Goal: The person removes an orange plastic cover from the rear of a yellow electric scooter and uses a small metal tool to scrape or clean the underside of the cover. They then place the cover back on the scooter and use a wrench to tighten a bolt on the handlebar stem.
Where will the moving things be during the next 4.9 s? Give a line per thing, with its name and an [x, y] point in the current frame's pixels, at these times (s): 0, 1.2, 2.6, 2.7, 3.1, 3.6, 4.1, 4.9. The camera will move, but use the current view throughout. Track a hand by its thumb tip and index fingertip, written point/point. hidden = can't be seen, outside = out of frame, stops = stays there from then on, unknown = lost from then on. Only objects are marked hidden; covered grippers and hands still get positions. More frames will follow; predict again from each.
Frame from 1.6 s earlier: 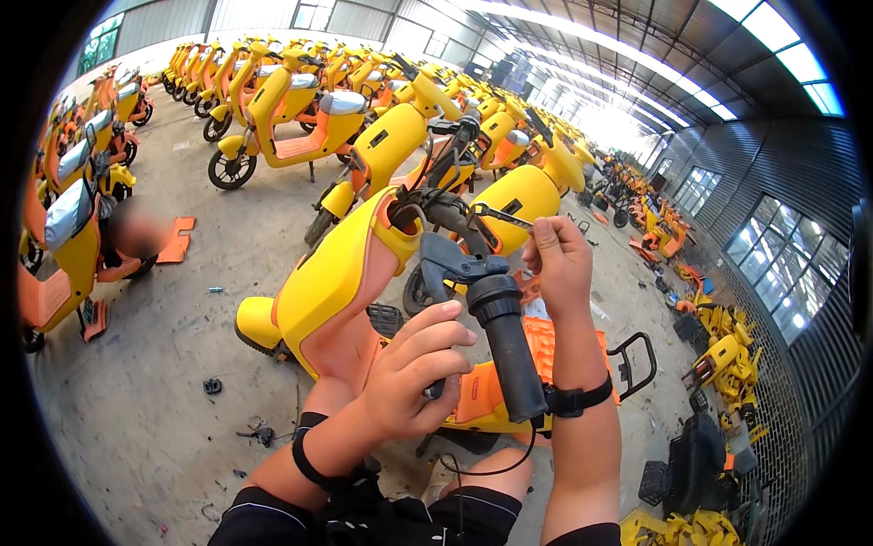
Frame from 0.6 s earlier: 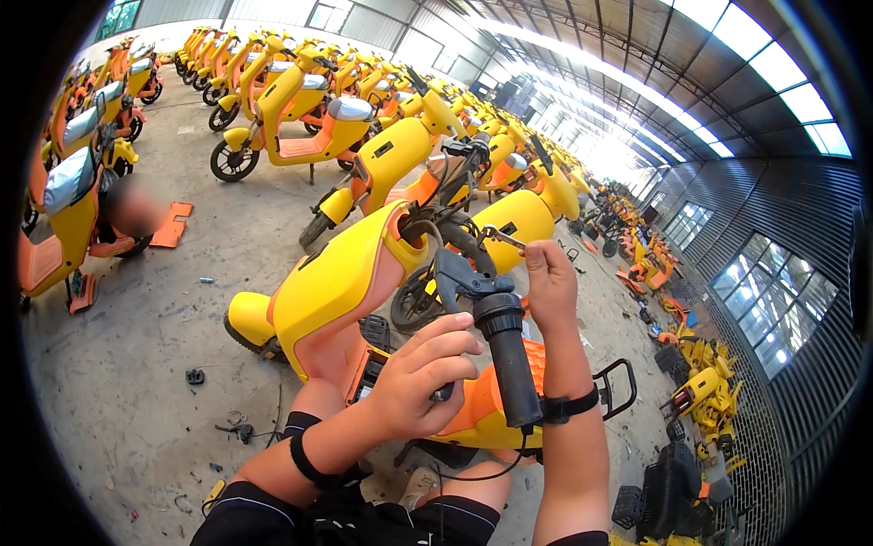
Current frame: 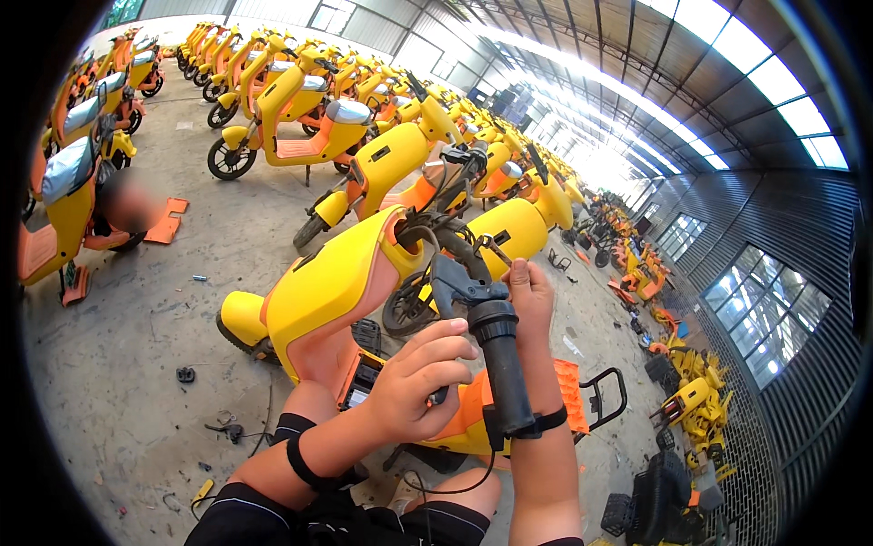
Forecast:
small metal wrench: [502, 257] [498, 262] [485, 267] [487, 266] [488, 267] [501, 259] [514, 252] [513, 251]
right hand: [519, 258]/[505, 279] [517, 268]/[499, 284] [504, 277]/[489, 287] [503, 277]/[486, 285] [502, 278]/[484, 288] [506, 302]/[489, 314] [533, 255]/[523, 272] [535, 253]/[527, 268]

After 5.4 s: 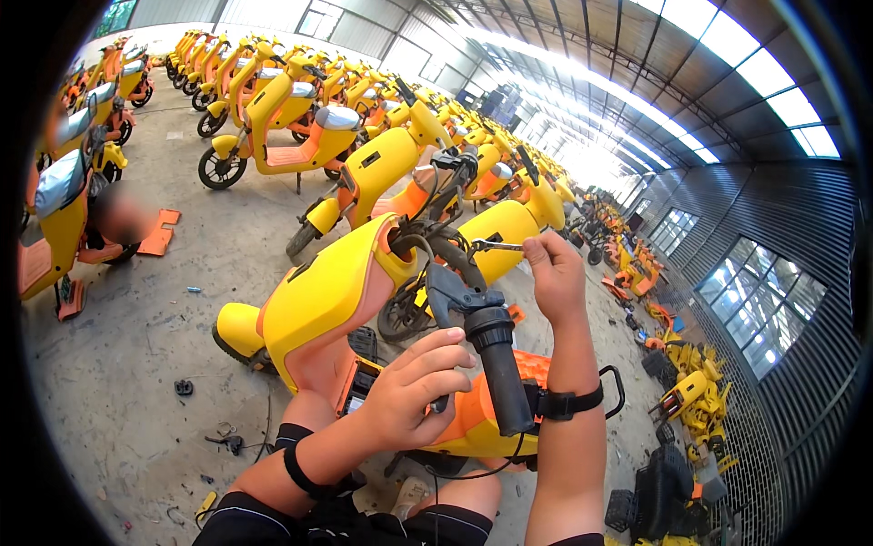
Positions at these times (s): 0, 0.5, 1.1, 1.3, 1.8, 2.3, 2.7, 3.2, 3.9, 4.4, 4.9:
small metal wrench: [510, 247] [497, 232] [460, 219] [453, 218] [452, 220] [489, 241] [514, 255] [513, 253] [514, 241] [506, 219] [516, 237]
right hand: [527, 239]/[528, 252] [510, 207]/[528, 215] [479, 208]/[473, 203] [470, 208]/[461, 206] [471, 197]/[473, 196] [487, 291]/[489, 287] [537, 252]/[534, 253] [550, 245]/[540, 252] [534, 228]/[534, 235] [511, 198]/[520, 202] [541, 223]/[535, 230]

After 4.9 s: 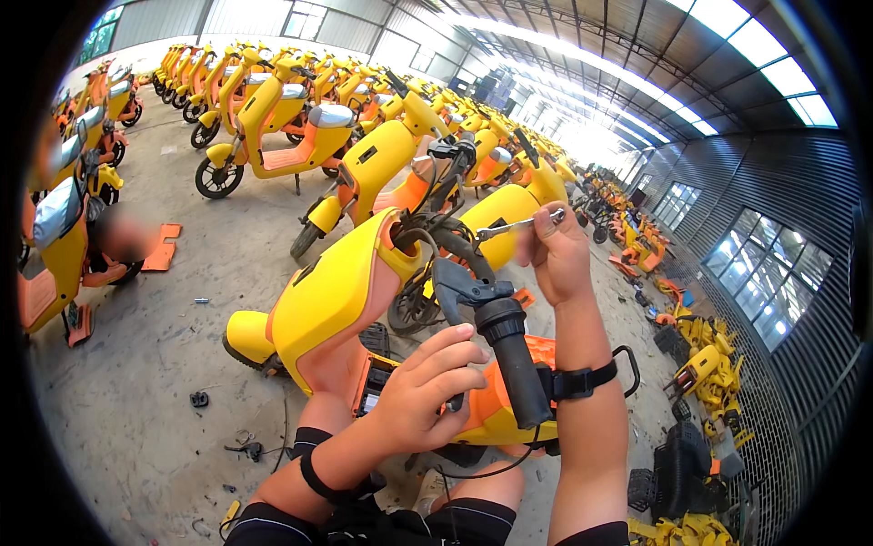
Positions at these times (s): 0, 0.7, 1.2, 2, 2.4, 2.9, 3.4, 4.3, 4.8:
small metal wrench: [521, 224] [516, 239] [508, 246] [506, 252] [509, 249] [513, 246] [513, 236] [505, 249] [509, 247]
right hand: [545, 208]/[540, 215] [525, 242]/[531, 243] [518, 245]/[519, 259] [515, 253]/[513, 265] [464, 312]/[461, 307] [523, 253]/[522, 263] [524, 238]/[530, 241] [501, 252]/[499, 260] [509, 249]/[510, 261]

